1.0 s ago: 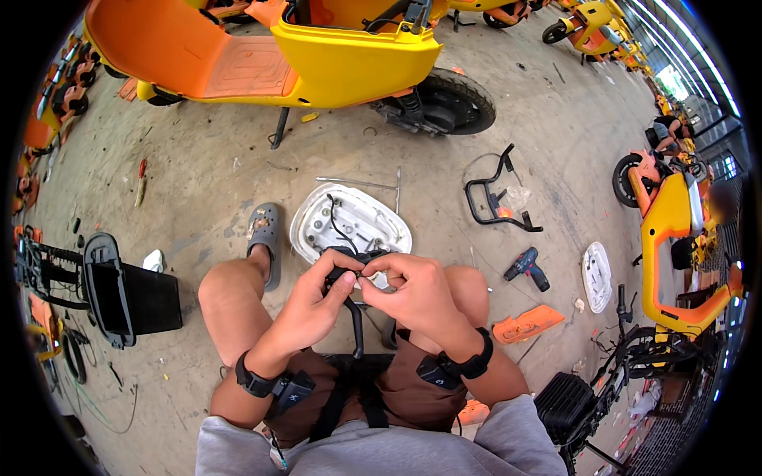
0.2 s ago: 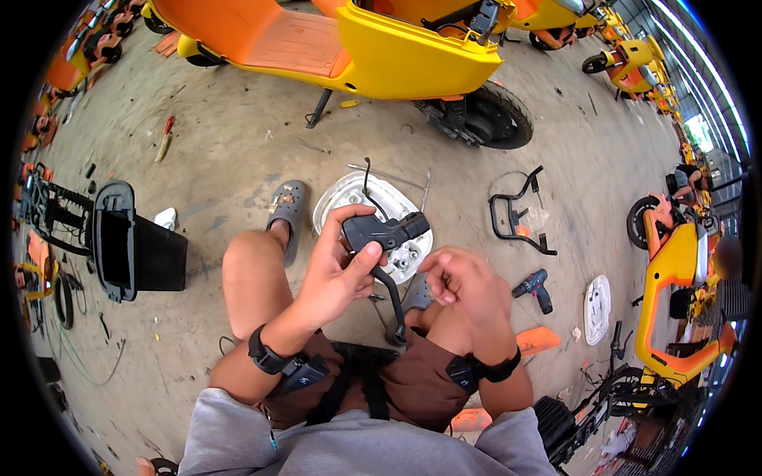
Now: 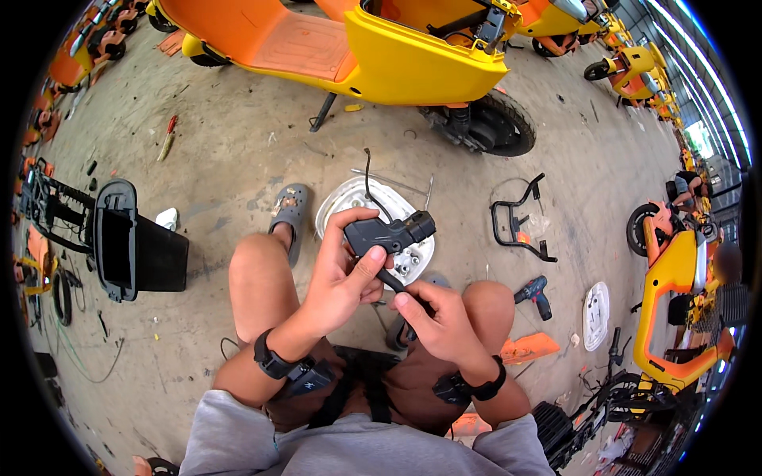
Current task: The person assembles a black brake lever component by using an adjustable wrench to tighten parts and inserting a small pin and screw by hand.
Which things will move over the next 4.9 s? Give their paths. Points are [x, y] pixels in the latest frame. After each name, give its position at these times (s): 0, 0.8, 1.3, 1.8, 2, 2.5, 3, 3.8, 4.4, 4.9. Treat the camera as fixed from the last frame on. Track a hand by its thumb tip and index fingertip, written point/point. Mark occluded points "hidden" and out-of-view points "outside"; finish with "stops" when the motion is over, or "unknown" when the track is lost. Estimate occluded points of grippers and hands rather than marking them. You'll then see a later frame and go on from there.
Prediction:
black brake lever assembly: [382, 244] [379, 246] [376, 246] [376, 248] [379, 248] [388, 257] [390, 261] [387, 260] [383, 245] [353, 227]
small metal pin: hidden hidden [434, 247] [426, 264] [418, 269] [401, 275] [403, 270] [435, 262] [454, 257] [442, 241]
left hand: [380, 249]/[373, 214] [392, 259]/[363, 217] [389, 257]/[361, 217] [390, 261]/[361, 220] [391, 260]/[365, 221] [391, 268]/[371, 226] [392, 278]/[380, 239] [388, 278]/[381, 238] [380, 252]/[374, 221] [335, 233]/[352, 206]
right hand: [399, 300]/[397, 301] [396, 297]/[397, 294] [447, 256]/[432, 238] [438, 263]/[430, 260] [429, 270]/[424, 258] [415, 277]/[408, 264] [407, 281]/[409, 268] [411, 275]/[425, 270] [447, 267]/[450, 240] [452, 248]/[440, 234]

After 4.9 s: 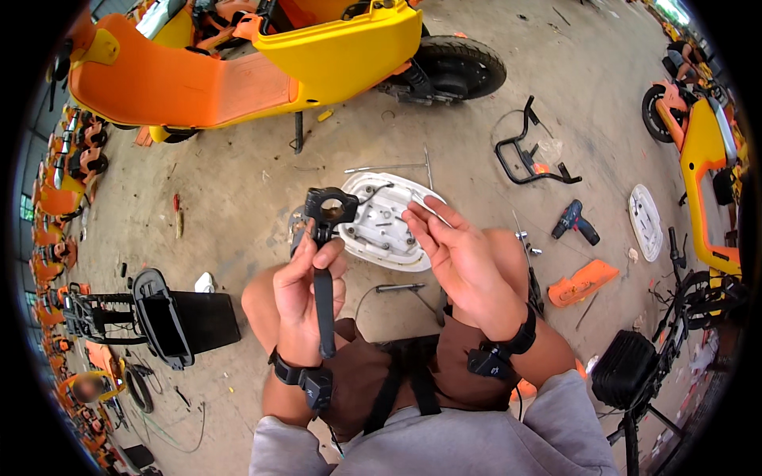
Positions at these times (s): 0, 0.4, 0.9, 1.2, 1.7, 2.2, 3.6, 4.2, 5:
black brake lever assembly: [323, 232] [327, 232] [334, 237] [332, 242] [317, 236] [329, 246] [348, 253] [352, 251] [356, 245]
small metal pin: [424, 209] [401, 220] [391, 239] [383, 250] [362, 250] [365, 259] [366, 259] [365, 259] hidden
left hand: [307, 244]/[315, 213] [307, 245]/[318, 213] [308, 236]/[326, 218] [308, 233]/[337, 222] [299, 230]/[324, 224] [306, 240]/[326, 222] [326, 247]/[340, 223] [329, 245]/[342, 223] [336, 240]/[347, 219]
right hand: [435, 213]/[422, 202] [427, 216]/[399, 211] [398, 247]/[382, 235] [392, 255]/[377, 241] [380, 259]/[365, 244] [374, 263]/[363, 252] [369, 267]/[368, 259] [370, 263]/[364, 260] [374, 255]/[371, 254]

